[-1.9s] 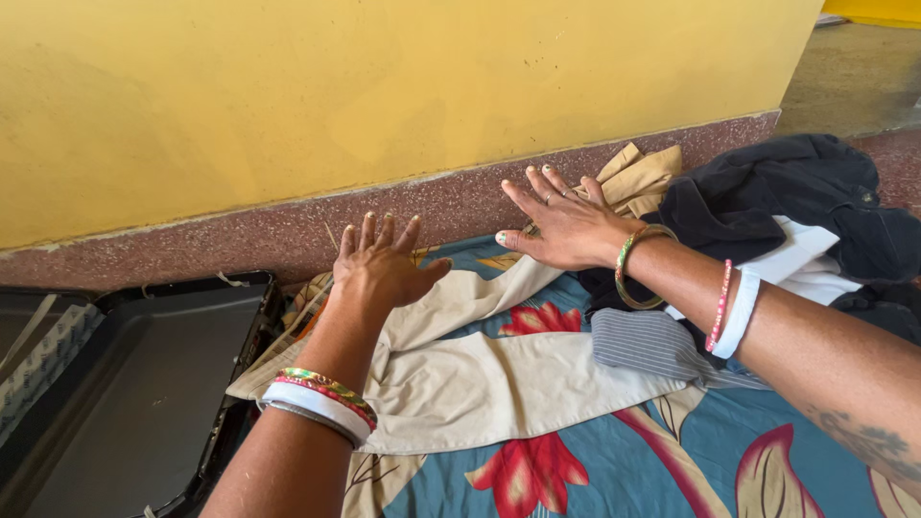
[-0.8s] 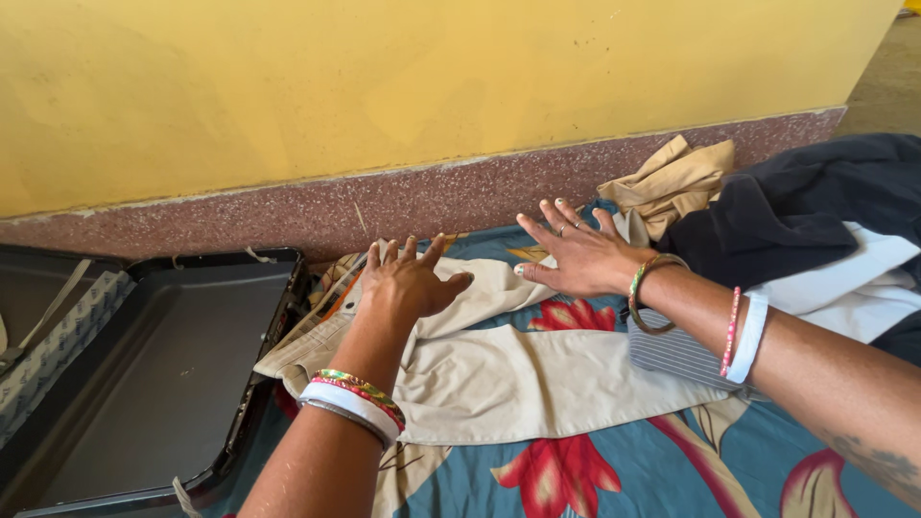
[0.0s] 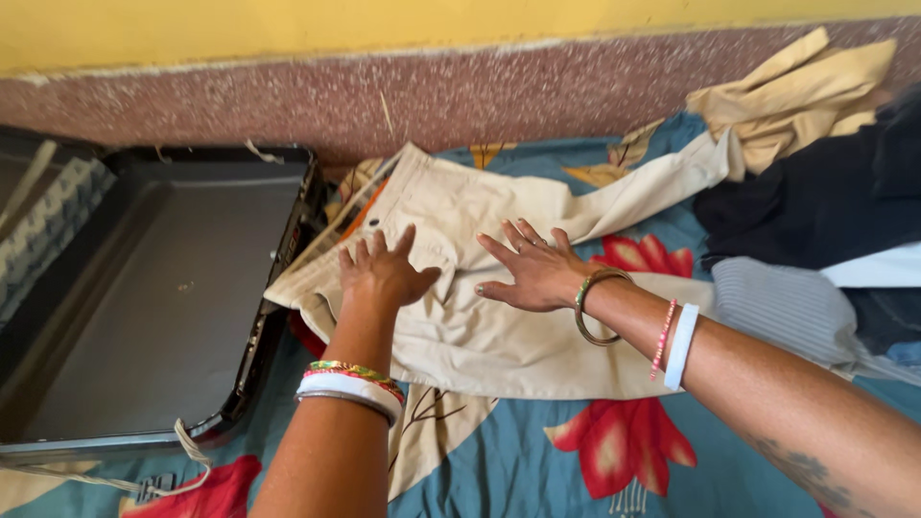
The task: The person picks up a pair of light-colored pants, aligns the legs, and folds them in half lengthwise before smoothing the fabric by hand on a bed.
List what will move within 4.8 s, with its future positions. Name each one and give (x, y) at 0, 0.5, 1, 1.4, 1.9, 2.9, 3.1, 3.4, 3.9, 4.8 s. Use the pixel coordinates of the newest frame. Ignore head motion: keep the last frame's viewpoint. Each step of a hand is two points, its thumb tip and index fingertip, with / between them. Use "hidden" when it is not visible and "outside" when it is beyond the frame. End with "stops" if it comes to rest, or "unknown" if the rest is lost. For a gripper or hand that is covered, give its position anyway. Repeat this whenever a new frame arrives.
cream pants: (468, 273) (468, 273) (439, 273) (447, 277) (474, 240) (747, 215) (828, 243) outside outside outside
left hand: (437, 275)/(408, 227) (409, 311)/(400, 259) (374, 318)/(382, 291) (343, 316)/(345, 317) (390, 227)/(405, 222) (547, 156)/(532, 96) (639, 77)/(628, 4) outside (732, 205)/(704, 121) (842, 28)/outside
right hand: (482, 293)/(483, 236) (435, 325)/(438, 270) (415, 386)/(406, 317) (404, 378)/(405, 310) (414, 297)/(424, 249) (736, 89)/(710, 66) (814, 120)/(790, 81) (852, 89)/(844, 15) outside outside

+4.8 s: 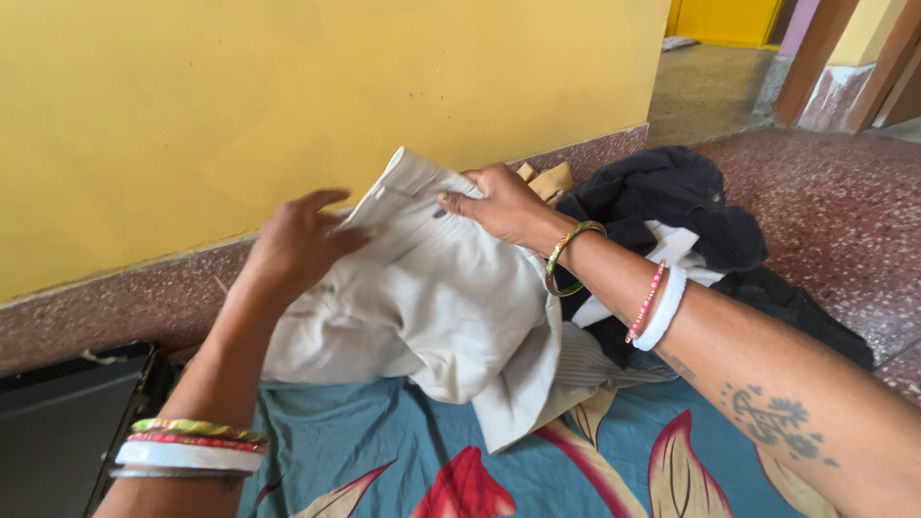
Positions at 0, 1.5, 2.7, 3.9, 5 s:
cream pants: (439, 309) (388, 350) (365, 331) (404, 397) (392, 325)
left hand: (367, 237)/(346, 193) (318, 323)/(323, 266) (224, 250)/(217, 249) (366, 299)/(364, 299) (249, 267)/(235, 242)
right hand: (435, 201)/(429, 173) (410, 256)/(416, 256) (443, 222)/(447, 240) (383, 303)/(394, 301) (459, 185)/(472, 199)

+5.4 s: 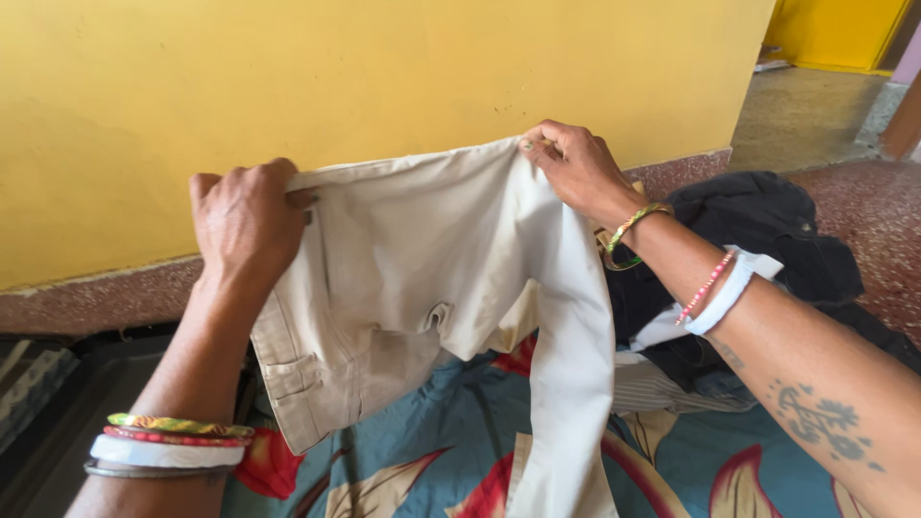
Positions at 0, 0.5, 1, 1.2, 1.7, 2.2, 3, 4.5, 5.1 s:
cream pants: (446, 281) (509, 324) (509, 301) (518, 299) (554, 293) (542, 248) (526, 39) (543, 284) (560, 279)
left hand: (308, 194)/(294, 195) (448, 197)/(426, 136) (418, 180)/(416, 176) (455, 165)/(445, 135) (435, 304)/(425, 267) (369, 189)/(368, 163) outside (381, 155)/(377, 128) (492, 199)/(492, 134)
right hand: (517, 147)/(524, 152) (452, 216)/(450, 203) (465, 176)/(470, 115) (478, 143)/(481, 113) (541, 96)/(546, 68) (646, 30)/outside outside (640, 65)/(644, 18) (534, 100)/(536, 37)

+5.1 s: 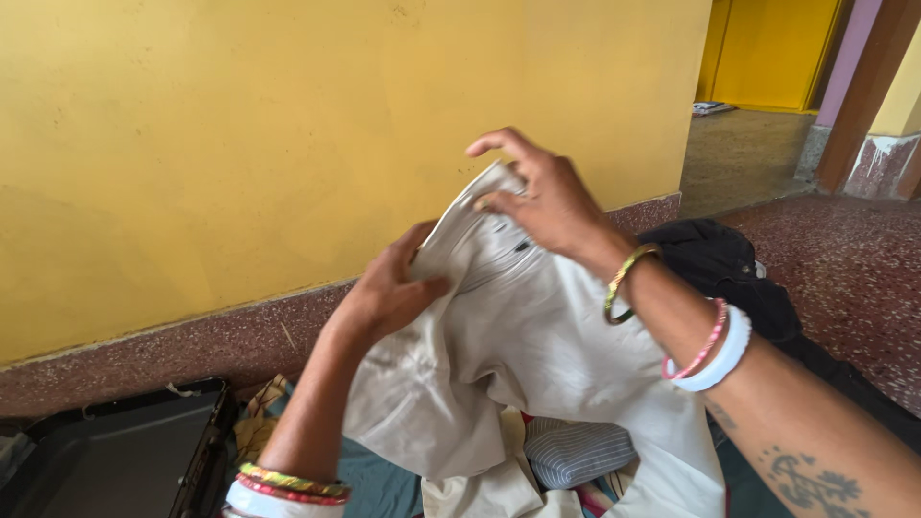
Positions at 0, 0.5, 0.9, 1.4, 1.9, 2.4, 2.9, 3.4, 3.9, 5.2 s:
cream pants: (504, 353) (482, 363) (448, 370) (450, 400) (409, 401) (396, 389) (389, 387) (391, 397) (393, 443) (403, 468)
left hand: (443, 280)/(442, 223) (401, 223)/(398, 202) (347, 258)/(311, 197) (395, 307)/(400, 281) (337, 272)/(337, 255) (265, 285)/(271, 270) (248, 316)/(259, 294) (289, 324)/(287, 307) (296, 397)/(297, 384) (309, 456)/(318, 441)
right hand: (470, 201)/(467, 154) (447, 261)/(455, 215) (466, 264)/(475, 260) (408, 279)/(403, 269) (435, 320)/(453, 320) (505, 283)/(503, 278) (504, 265)/(503, 264) (508, 283)/(508, 282) (492, 357)/(493, 340) (469, 453)/(476, 424)

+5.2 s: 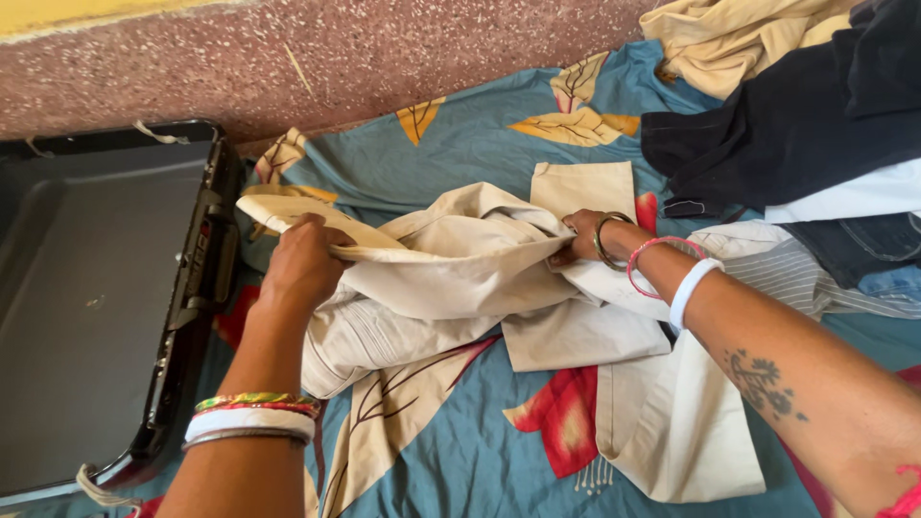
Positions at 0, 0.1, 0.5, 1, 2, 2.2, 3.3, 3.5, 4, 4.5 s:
cream pants: (468, 281) (466, 281) (465, 207) (494, 154) (513, 253) (497, 299) (483, 331) (478, 331) (479, 313) (492, 312)
left hand: (338, 261)/(348, 240) (336, 258)/(346, 233) (273, 177)/(291, 136) (288, 170)/(299, 145) (305, 321)/(287, 300) (339, 420)/(329, 405) (307, 460)/(300, 458) (324, 481)/(328, 455) (560, 405)/(539, 356) (567, 397)/(538, 350)
right hand: (553, 266)/(560, 228) (556, 263)/(565, 245) (581, 132)/(582, 109) (669, 74)/(649, 42) (719, 225)/(710, 207) (709, 322)/(693, 299) (680, 385)/(657, 363) (678, 407)/(657, 388) (676, 404)/(667, 373) (753, 377)/(775, 312)

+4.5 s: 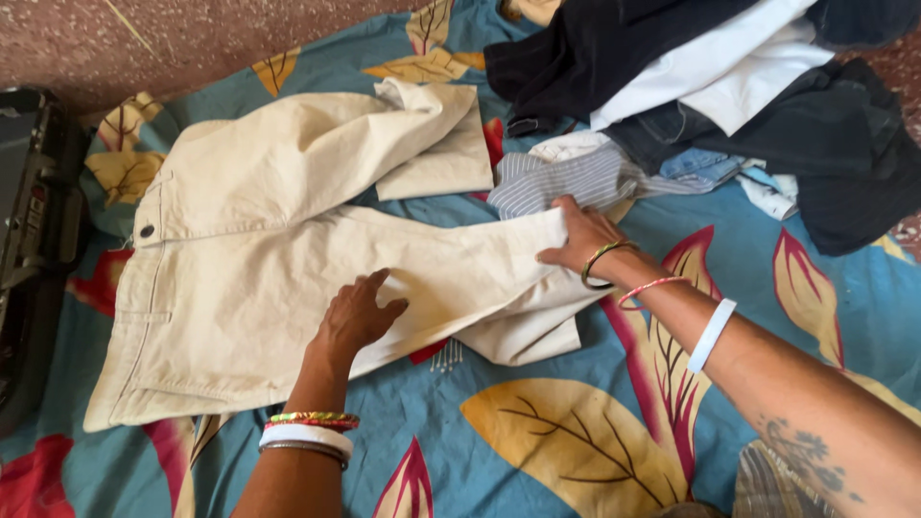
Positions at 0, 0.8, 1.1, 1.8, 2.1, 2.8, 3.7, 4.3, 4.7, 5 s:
blue-grey striped shirt: (561, 180) (577, 172) (564, 174) (610, 130) (614, 139) stops
left hand: (405, 302)/(383, 269) (464, 313)/(415, 248) (458, 317)/(411, 247) (458, 317)/(413, 250) (448, 323)/(419, 267) (387, 264)/(375, 261) (419, 282)/(392, 266) (428, 308)/(402, 279) (444, 309)/(420, 277) (441, 317)/(423, 273)
right hand: (542, 258)/(558, 204) (533, 227)/(528, 175) (551, 226)/(522, 196) (596, 194)/(590, 170) (520, 240)/(530, 226) (485, 236)/(481, 224) (526, 261)/(534, 242) (691, 185)/(709, 148) (576, 252)/(571, 225) (644, 258)/(599, 244)

